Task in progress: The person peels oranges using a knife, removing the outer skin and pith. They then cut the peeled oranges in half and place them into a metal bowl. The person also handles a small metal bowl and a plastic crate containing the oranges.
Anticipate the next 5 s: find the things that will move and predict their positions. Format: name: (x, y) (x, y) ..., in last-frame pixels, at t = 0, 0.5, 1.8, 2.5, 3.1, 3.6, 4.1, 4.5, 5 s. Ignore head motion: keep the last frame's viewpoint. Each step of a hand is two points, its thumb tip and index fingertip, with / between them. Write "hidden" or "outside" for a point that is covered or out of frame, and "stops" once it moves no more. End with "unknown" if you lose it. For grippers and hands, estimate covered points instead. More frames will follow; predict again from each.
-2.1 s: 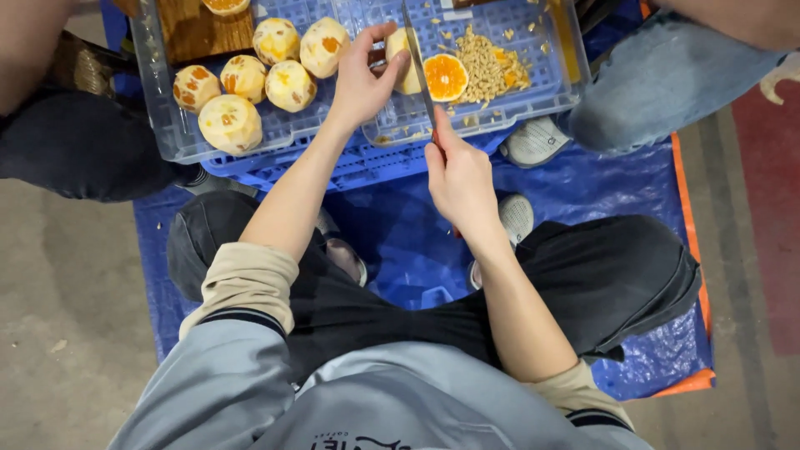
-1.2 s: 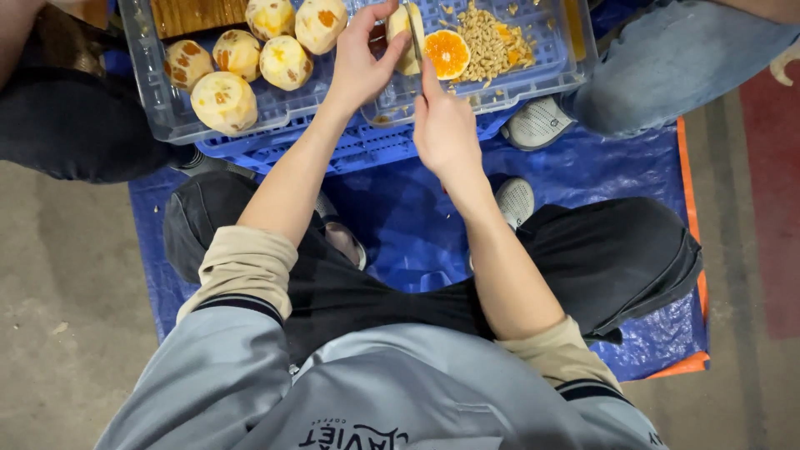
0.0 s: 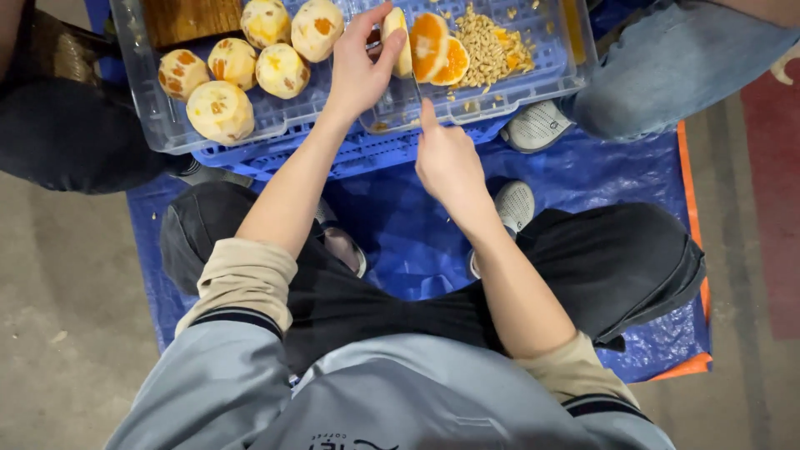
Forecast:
knife with red handle: (421, 98) (452, 143) (418, 79) (416, 100) (415, 98) (414, 92) (438, 140) (458, 134) (448, 144)
peeled orange, cut down to an end piece: (396, 41) (398, 45) (400, 41) (399, 38) (401, 38) (396, 40) (393, 63) (390, 67) (379, 67)
orange slice with seedy center: (429, 46) (453, 50) stops
round orange slice: hidden hidden hidden hidden (411, 42) (405, 42) (420, 59) (428, 59) (428, 59)
left hand: (400, 38)/(390, 7) (391, 33)/(391, 10) (399, 32)/(397, 12) (396, 36)/(394, 15) (400, 39)/(397, 15) (390, 35)/(393, 7) (396, 53)/(390, 33) (374, 74)/(379, 43) (359, 68)/(382, 35)
right hand: (424, 139)/(429, 102) (457, 171)/(448, 141) (415, 114)/(422, 71) (412, 137)/(426, 96) (412, 135)/(426, 96) (419, 136)/(424, 99) (444, 162)/(442, 139) (460, 159)/(460, 122) (455, 163)/(446, 127)

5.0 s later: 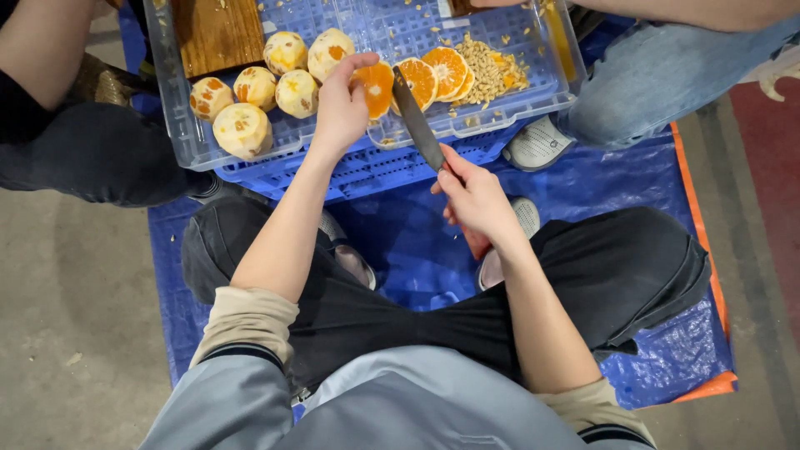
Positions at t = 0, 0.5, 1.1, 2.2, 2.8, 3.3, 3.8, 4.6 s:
knife with red handle: (438, 160) (436, 148) (509, 37) outside (447, 0) (451, 17) (446, 48) (423, 10)
peeled orange, cut down to an end piece: (372, 90) (375, 86) (387, 120) stops
orange slice with seedy center: (445, 72) (445, 72) (450, 76) (394, 57) (390, 49) stops
orange end slice: (464, 81) (464, 81) (461, 85) hidden (402, 55) stops
left hand: (355, 91)/(375, 61) (356, 84)/(376, 56) (437, 111)/(456, 46) (421, 70)/(410, 58) (247, 325)/(235, 308) unknown
right hand: (444, 178)/(436, 144) (442, 152)/(437, 126) (508, 43)/(500, 17) outside (450, 15)/outside (449, 16)/(448, 23) (441, 45)/(443, 42) (411, 34)/(412, 21)

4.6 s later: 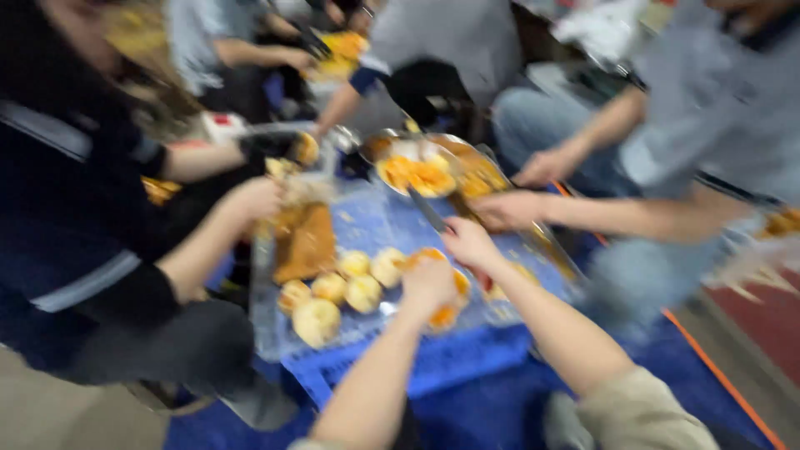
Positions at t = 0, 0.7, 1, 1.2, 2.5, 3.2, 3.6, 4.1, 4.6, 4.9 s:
knife with red handle: (448, 233) (508, 261) (540, 281) (524, 275) (533, 265) (527, 271) (530, 275) (535, 266) stops
peeled orange, cut down to an end piece: (441, 315) (441, 315) (445, 302) (449, 291) (475, 243) (474, 250) (473, 248) (469, 244) (472, 246) (475, 241)
left hand: (442, 291)/(434, 281) (434, 277)/(431, 273) (443, 285)/(431, 267) (450, 292)/(433, 275) (465, 236)/(466, 247) (463, 244)/(464, 253) (458, 246)/(465, 252) (455, 245)/(456, 251) (463, 241)/(460, 247) (464, 240)/(460, 245)
right hand: (441, 247)/(440, 240) (505, 274)/(510, 255) (535, 286)/(538, 268) (522, 275)/(521, 267) (523, 267)/(528, 256) (525, 271)/(526, 266) (529, 278)/(534, 268) (529, 273)/(533, 265) stops

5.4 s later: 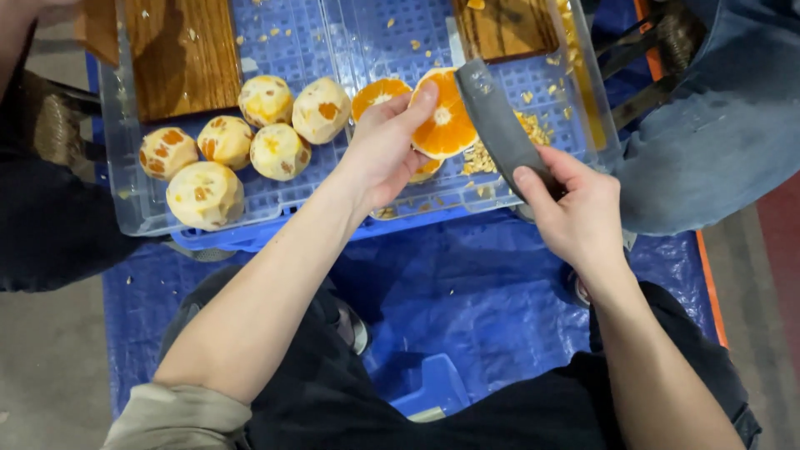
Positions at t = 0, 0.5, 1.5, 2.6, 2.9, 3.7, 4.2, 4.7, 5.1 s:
knife with red handle: (532, 177) (535, 167) (527, 169) (522, 169) (525, 170) (532, 167) (530, 160) (509, 184) (534, 162)
peeled orange, cut down to an end piece: (444, 114) (446, 103) (444, 115) (441, 106) (439, 104) (443, 98) (446, 108) (427, 88) (433, 92)
left hand: (426, 88)/(443, 100) (428, 93)/(435, 91) (424, 91)/(434, 96) (412, 85)/(429, 92) (412, 87)/(425, 79) (418, 88)/(436, 87) (427, 99)/(434, 88) (406, 86)/(409, 69) (412, 89)/(417, 75)
right hand: (522, 176)/(528, 153) (532, 170)/(534, 145) (522, 173)/(527, 150) (521, 173)/(526, 133) (523, 172)/(531, 132) (529, 173)/(535, 133) (532, 167)/(538, 131) (516, 182)/(505, 147) (536, 167)/(535, 129)

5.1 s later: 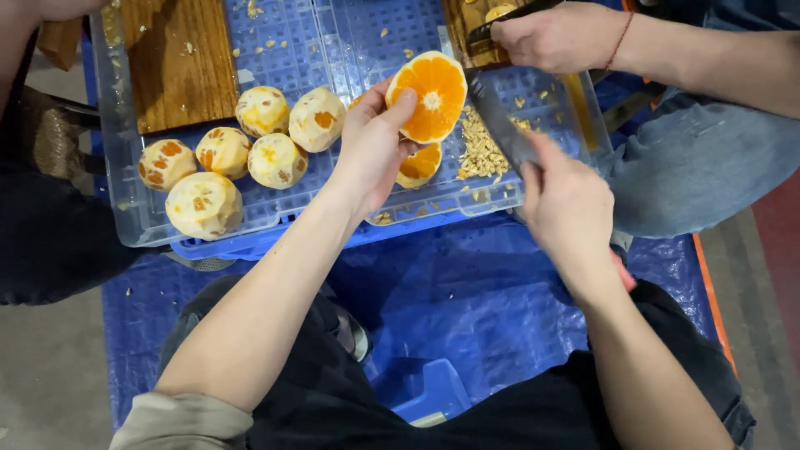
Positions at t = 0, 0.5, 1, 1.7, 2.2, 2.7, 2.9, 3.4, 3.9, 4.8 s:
orange slice with seedy center: (365, 102) (365, 102) (365, 102) (365, 102) (365, 102) (364, 103) (364, 104) (364, 104) (371, 104) (423, 95)
left hand: (407, 95)/(412, 81) (414, 90)/(433, 92) (405, 79)/(414, 72) (577, 124)/(580, 108) unknown
right hand: (532, 170)/(530, 133) (520, 174)/(524, 134) (532, 165)/(538, 125) (525, 147)/(517, 131) (523, 164)/(532, 126) (519, 171)/(529, 134) (515, 173)/(523, 150) (509, 168)/(515, 148) (512, 166)/(516, 147) (517, 165)/(520, 151)

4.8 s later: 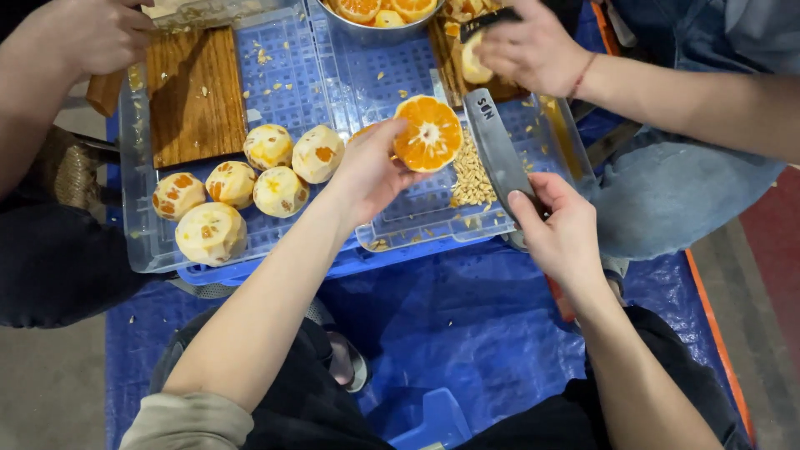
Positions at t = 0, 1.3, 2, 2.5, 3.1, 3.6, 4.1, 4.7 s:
orange slice with seedy center: (426, 134) (421, 161) (422, 159) (423, 154) (424, 146) (423, 148) (419, 151) (422, 145)
left hand: (401, 115)/(405, 119) (416, 138)/(420, 133) (418, 136)/(426, 133) unknown
right hand: (514, 195)/(516, 183) (504, 194)/(506, 183) (505, 190)/(505, 174) (507, 187)/(511, 170) (518, 189)/(521, 164) (517, 187)/(518, 167) (516, 192)/(516, 173) (517, 186)/(522, 167)

